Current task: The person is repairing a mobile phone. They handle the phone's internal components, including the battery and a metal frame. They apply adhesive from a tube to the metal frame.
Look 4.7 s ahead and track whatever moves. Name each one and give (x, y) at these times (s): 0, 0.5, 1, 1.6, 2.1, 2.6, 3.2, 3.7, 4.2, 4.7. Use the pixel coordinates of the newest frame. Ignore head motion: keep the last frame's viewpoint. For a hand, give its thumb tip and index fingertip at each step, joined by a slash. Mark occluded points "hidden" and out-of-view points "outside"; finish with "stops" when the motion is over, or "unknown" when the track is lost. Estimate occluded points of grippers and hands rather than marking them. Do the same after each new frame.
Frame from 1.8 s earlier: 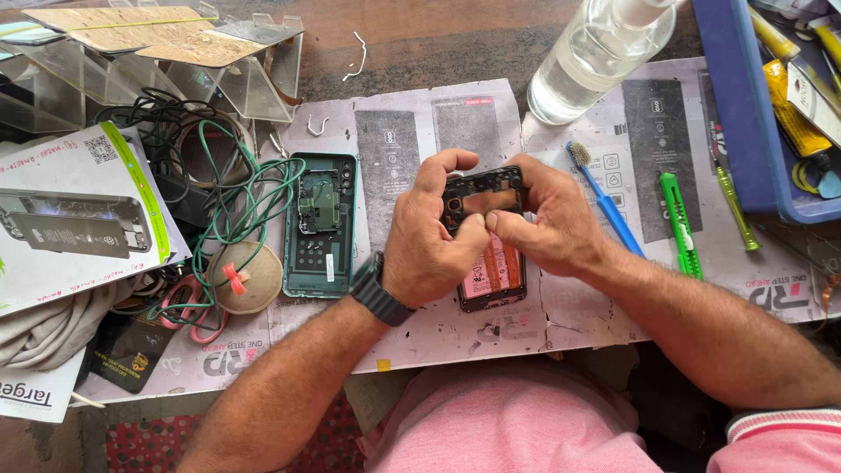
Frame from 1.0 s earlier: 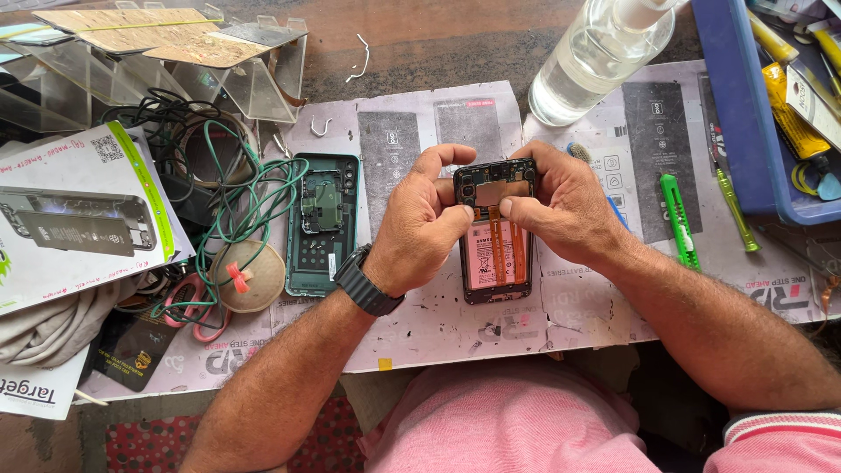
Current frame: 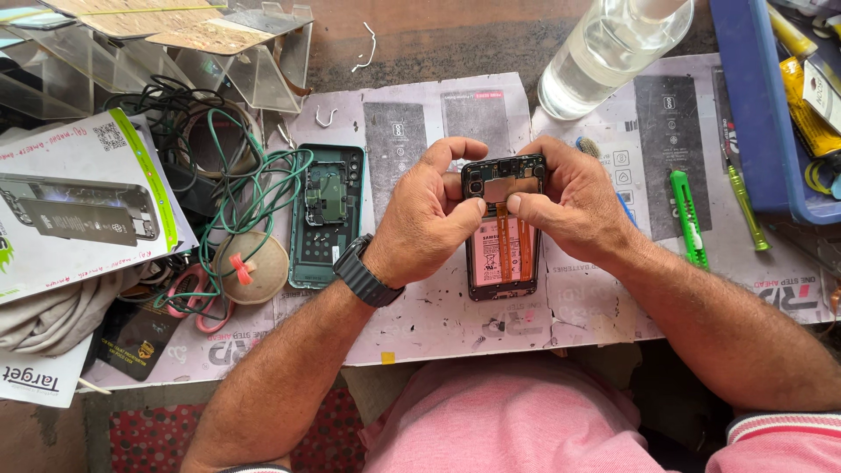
opened smartphone with exposed battery: (503, 229) (501, 230) (500, 231) (498, 233) (499, 235) (497, 235) (499, 234) (496, 221) (492, 198) (492, 185)
left hand: (477, 204)/(483, 151) (478, 207)/(481, 153) (481, 209)/(481, 159) (473, 211)/(479, 154) (476, 211)/(481, 157) (476, 213)/(480, 159) (459, 209)/(475, 146) (473, 196)/(464, 139) (484, 186)/(465, 143) (480, 171)/(464, 130)
right hand: (516, 203)/(513, 181) (515, 204)/(510, 184) (512, 207)/(509, 185) (510, 212)/(508, 187) (508, 210)/(507, 186) (506, 211)/(504, 186) (509, 208)/(507, 188) (513, 210)/(503, 170) (514, 189)/(496, 165) (510, 199)/(496, 158)

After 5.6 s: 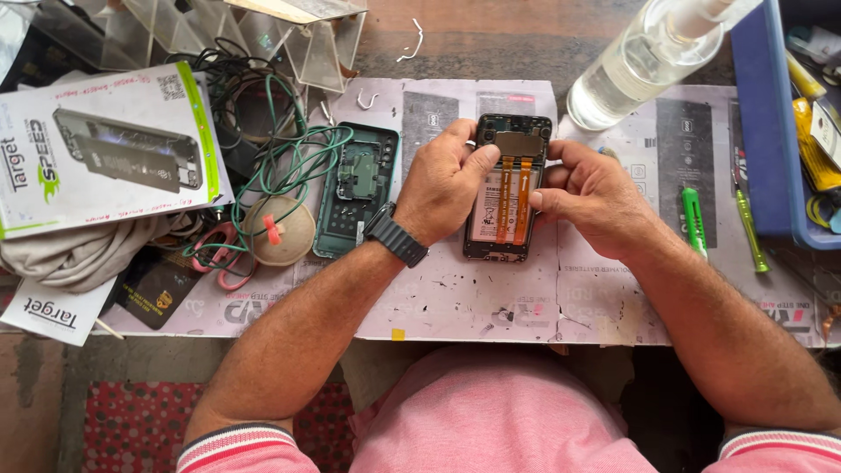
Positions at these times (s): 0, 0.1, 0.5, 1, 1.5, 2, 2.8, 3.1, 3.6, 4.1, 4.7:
opened smartphone with exposed battery: (506, 188) (506, 189) (513, 192) (502, 195) (501, 219) (501, 217) (495, 224) stops
left hand: (494, 147)/(491, 141) (496, 147)/(491, 142) (511, 141)/(490, 152) (568, 285)/(545, 256) (467, 181)/(494, 151) (461, 173)/(493, 151) (503, 161)/(496, 128) (498, 162)/(491, 130) (324, 75)/(274, 38) (349, 265)/(324, 244) (374, 281)/(351, 252)
right hand: (534, 194)/(522, 156) (537, 194)/(523, 155) (537, 184)/(543, 136) (533, 199)/(531, 136) (529, 189)/(521, 144) (531, 188)/(525, 146) (532, 196)/(537, 151) (531, 193)/(539, 153) (537, 163)/(549, 152) (428, 208)/(427, 183) (370, 197)/(368, 150)

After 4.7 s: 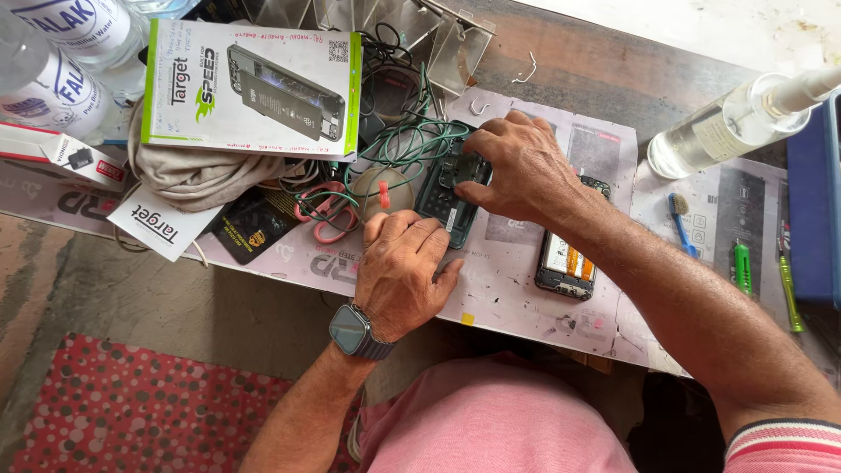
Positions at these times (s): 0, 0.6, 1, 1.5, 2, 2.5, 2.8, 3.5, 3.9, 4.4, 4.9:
small dark phone frame plate: (468, 171) (466, 167) (473, 163) (502, 190) (497, 204) (499, 215) (509, 216) (514, 219) (509, 227) stops
left hand: (458, 264)/(447, 233) (454, 259)/(445, 232) (454, 262)/(444, 238) (481, 215)/(450, 172) (482, 205)/(476, 187) (486, 217)/(481, 201) (493, 223)/(488, 214) (492, 231)/(498, 221) (494, 232)/(485, 205) (498, 264)/(486, 195) (495, 266)/(479, 202)
right hand: (460, 194)/(467, 154) (459, 184)/(471, 141) (489, 152)/(494, 140) (532, 186)/(535, 162) (533, 223)/(524, 175) (528, 221)/(519, 209) (527, 230)/(525, 214) (527, 246)/(532, 221) (539, 225)/(531, 210) (543, 217)/(527, 209) (531, 267)/(517, 201)

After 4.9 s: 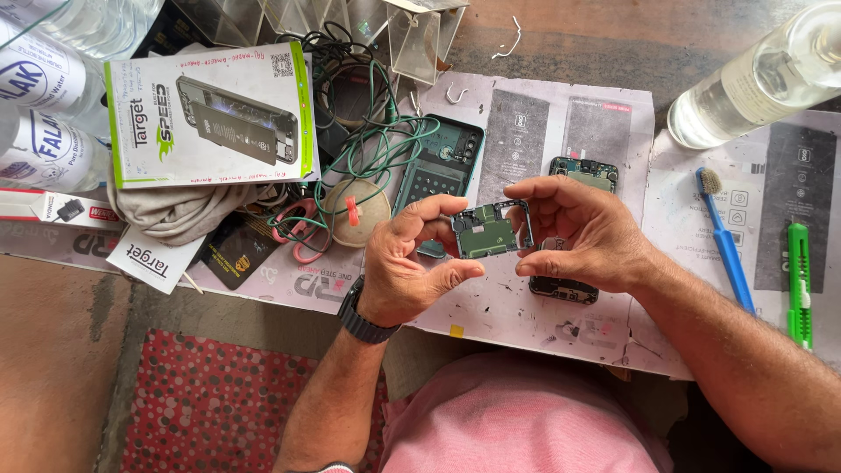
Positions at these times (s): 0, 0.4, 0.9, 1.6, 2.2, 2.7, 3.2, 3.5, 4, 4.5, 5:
right hand: (527, 270)/(511, 194) (525, 265)/(511, 201) (524, 266)/(513, 203) (524, 269)/(513, 202) (524, 267)/(513, 205) (523, 267)/(516, 201) (525, 267)/(521, 205) stops

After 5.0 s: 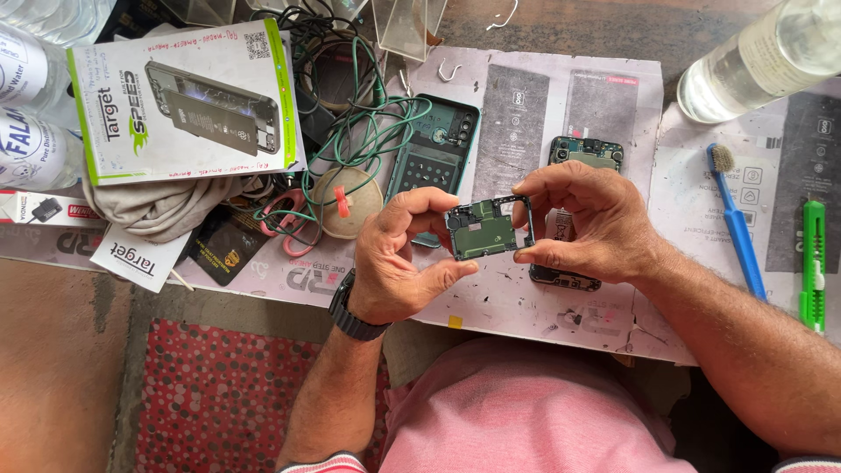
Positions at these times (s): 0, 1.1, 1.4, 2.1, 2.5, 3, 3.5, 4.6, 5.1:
small dark phone frame plate: (489, 227) (492, 223) (485, 237) (479, 235) (480, 236) (483, 235) (478, 240) stops
left hand: (475, 269)/(449, 202) (465, 243)/(464, 204) (448, 234)/(454, 226) (445, 232)/(447, 228) (446, 231)/(449, 227) (450, 234)/(449, 227) (455, 242)/(448, 213) stops
right hand: (524, 258)/(520, 193) (523, 231)/(520, 209) (514, 248)/(517, 228) (514, 266)/(512, 230) (516, 268)/(513, 231) (518, 263)/(515, 231) (521, 238)/(511, 209) (525, 247)/(511, 207) (530, 226)/(522, 201)

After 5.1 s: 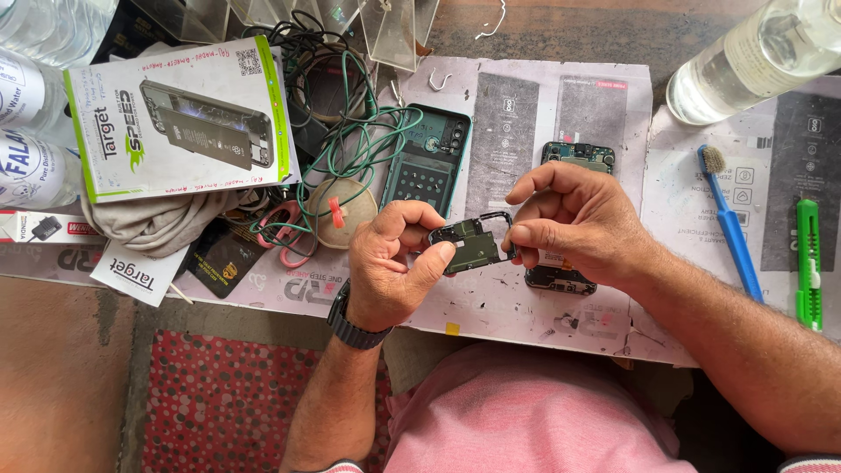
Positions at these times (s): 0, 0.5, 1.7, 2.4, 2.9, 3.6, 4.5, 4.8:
small dark phone frame plate: (470, 243) (475, 242) (476, 246) (476, 247) (477, 247) (477, 246) (471, 222) (469, 222)
right hand: (523, 228)/(515, 203) (527, 214)/(522, 195) (524, 229)/(513, 208) (524, 232)/(513, 215) (525, 232)/(514, 215) (528, 238)/(513, 212) (521, 252)/(513, 229) (518, 251)/(509, 223)

